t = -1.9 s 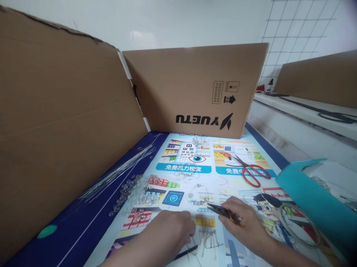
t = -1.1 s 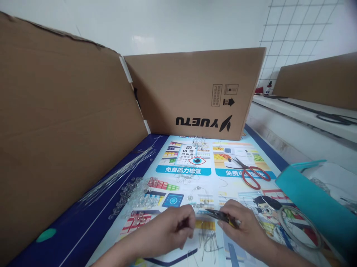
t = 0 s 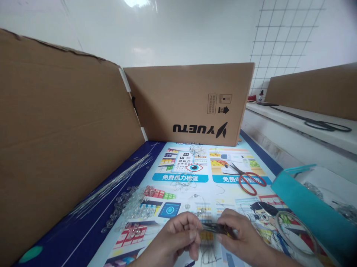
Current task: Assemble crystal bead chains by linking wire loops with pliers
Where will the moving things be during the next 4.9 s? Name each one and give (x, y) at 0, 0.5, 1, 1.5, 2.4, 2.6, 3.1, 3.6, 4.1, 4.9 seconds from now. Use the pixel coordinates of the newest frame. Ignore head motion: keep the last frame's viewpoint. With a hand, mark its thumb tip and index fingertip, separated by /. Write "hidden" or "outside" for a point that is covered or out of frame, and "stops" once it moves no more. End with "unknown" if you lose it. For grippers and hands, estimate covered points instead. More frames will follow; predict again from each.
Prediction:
black and yellow needle-nose pliers: (219, 228) (217, 233) (215, 241) (215, 239) (213, 242) (213, 243) (213, 242) (213, 243) (214, 245) (215, 244)
thin silver wire pin: (200, 226) (197, 229) (196, 233) (192, 229) (194, 236) stops
left hand: (199, 232)/(201, 230) (199, 230)/(197, 236) (197, 229)/(203, 227) (193, 217)/(192, 227) (197, 217)/(192, 228) (197, 217)/(193, 229) (197, 218)/(193, 230) (197, 220)/(193, 230) (195, 227)/(194, 237) (193, 227)/(193, 235)
right hand: (221, 237)/(217, 233) (220, 239)/(224, 245) (221, 246)/(221, 248) (222, 240)/(217, 239) (226, 239)/(217, 233) (226, 238)/(217, 233) (227, 239)/(216, 232) (226, 240)/(216, 234) (221, 245)/(221, 249) (225, 247)/(225, 252)

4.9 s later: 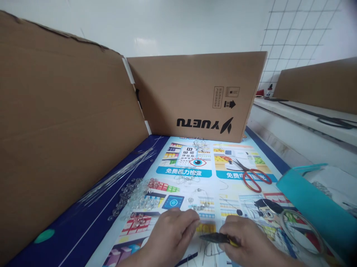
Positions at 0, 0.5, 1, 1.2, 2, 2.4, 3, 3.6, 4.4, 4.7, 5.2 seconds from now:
black and yellow needle-nose pliers: (219, 238) (215, 241) (213, 244) (213, 244) (214, 247) (217, 249) (222, 217) (222, 219) (221, 224) (221, 224) (220, 228)
thin silver wire pin: (199, 229) (196, 233) (197, 235) (196, 236) hidden hidden (210, 229) hidden hidden hidden hidden
left hand: (197, 221)/(197, 229) (198, 213)/(196, 225) (200, 216)/(197, 227) (201, 215)/(197, 227) (199, 228)/(202, 234) (201, 237)/(206, 237) (206, 230)/(207, 240) (186, 255)/(187, 257) (188, 254)/(189, 261) (185, 256)/(189, 263) (186, 250)/(188, 259)
right hand: (228, 242)/(228, 247) (227, 235)/(219, 229) (227, 238)/(217, 233) (226, 239)/(218, 234) (222, 254)/(220, 252) (223, 260)/(223, 262) (225, 222)/(224, 223) (224, 223)/(222, 223) (224, 228)/(219, 226) (224, 229)/(220, 227) (224, 233)/(218, 229)

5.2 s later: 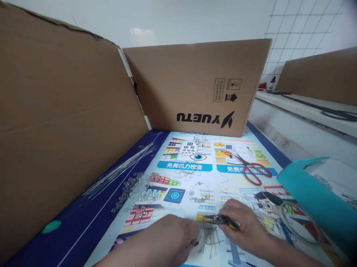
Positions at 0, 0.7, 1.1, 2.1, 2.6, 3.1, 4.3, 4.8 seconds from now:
black and yellow needle-nose pliers: (221, 220) (221, 216) (221, 216) (224, 216) (225, 209) (223, 217) (218, 228) (218, 229)
thin silver wire pin: hidden (201, 214) (199, 213) (200, 207) (201, 203) (205, 211) (200, 221) (200, 223)
left hand: (187, 239)/(189, 247) (191, 231)/(195, 236) (192, 226)/(194, 230) (196, 231)/(197, 234) (198, 207)/(199, 200) (202, 211)/(203, 208) (203, 204)/(198, 210) (204, 206)/(200, 212)
right hand: (225, 224)/(219, 220) (225, 222)/(221, 220) (225, 222)/(221, 221) (230, 225)/(227, 224) (226, 215)/(231, 221) (224, 222)/(229, 229) (229, 225)/(223, 220) (230, 227)/(222, 221)

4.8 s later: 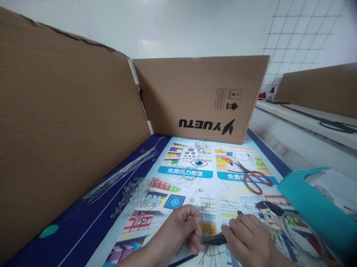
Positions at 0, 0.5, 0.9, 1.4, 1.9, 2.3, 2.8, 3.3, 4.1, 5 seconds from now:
black and yellow needle-nose pliers: (219, 239) (218, 240) (218, 241) (217, 241) (219, 246) (219, 241) (221, 231) (220, 235) (215, 246) (215, 247)
thin silver wire pin: (200, 231) (200, 232) (200, 233) (198, 233) (199, 224) (199, 217) (199, 210) (200, 219) (199, 237) (199, 239)
left hand: (204, 214)/(200, 221) (204, 215)/(200, 221) (204, 215)/(201, 222) (205, 215)/(199, 220) (205, 235)/(208, 239) (204, 229)/(209, 232) (196, 211)/(196, 222) (196, 214)/(197, 223) (206, 218)/(200, 231) (206, 219)/(200, 232)
right hand: (230, 237)/(223, 230) (230, 237)/(223, 231) (231, 235)/(222, 231) (228, 235)/(222, 231) (229, 253)/(231, 257) (230, 248)/(231, 254) (226, 236)/(224, 238) (224, 240)/(221, 239) (227, 240)/(220, 235) (228, 239)/(220, 235)

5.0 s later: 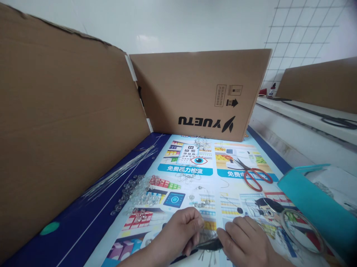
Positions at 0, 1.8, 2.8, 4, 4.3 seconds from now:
black and yellow needle-nose pliers: (215, 244) (217, 234) (218, 226) (220, 224) (224, 220)
left hand: (206, 216)/(200, 229) (194, 210)/(196, 212) (202, 221)/(206, 216) unknown
right hand: (228, 236)/(219, 232) (225, 234)/(224, 233) (222, 232)/(221, 230) (222, 232)/(221, 224) (226, 227)/(225, 223)

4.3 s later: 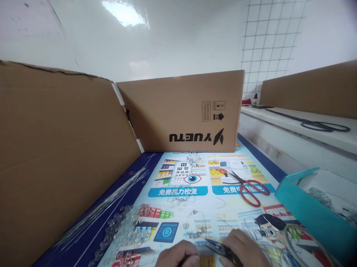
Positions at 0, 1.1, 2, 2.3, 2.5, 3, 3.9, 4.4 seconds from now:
black and yellow needle-nose pliers: (223, 250) (227, 253) (208, 197) (206, 201) (206, 199) (208, 200) (206, 201) (205, 202)
crystal bead chain with wire links: hidden hidden (192, 213) (193, 214) (194, 212) (197, 210) (200, 216) (197, 214)
right hand: (226, 259)/(224, 253) outside (210, 203)/(214, 207) (209, 205)/(212, 209) (208, 204)/(212, 209) (207, 204)/(211, 209) (206, 207)/(208, 211) (204, 208)/(208, 213)

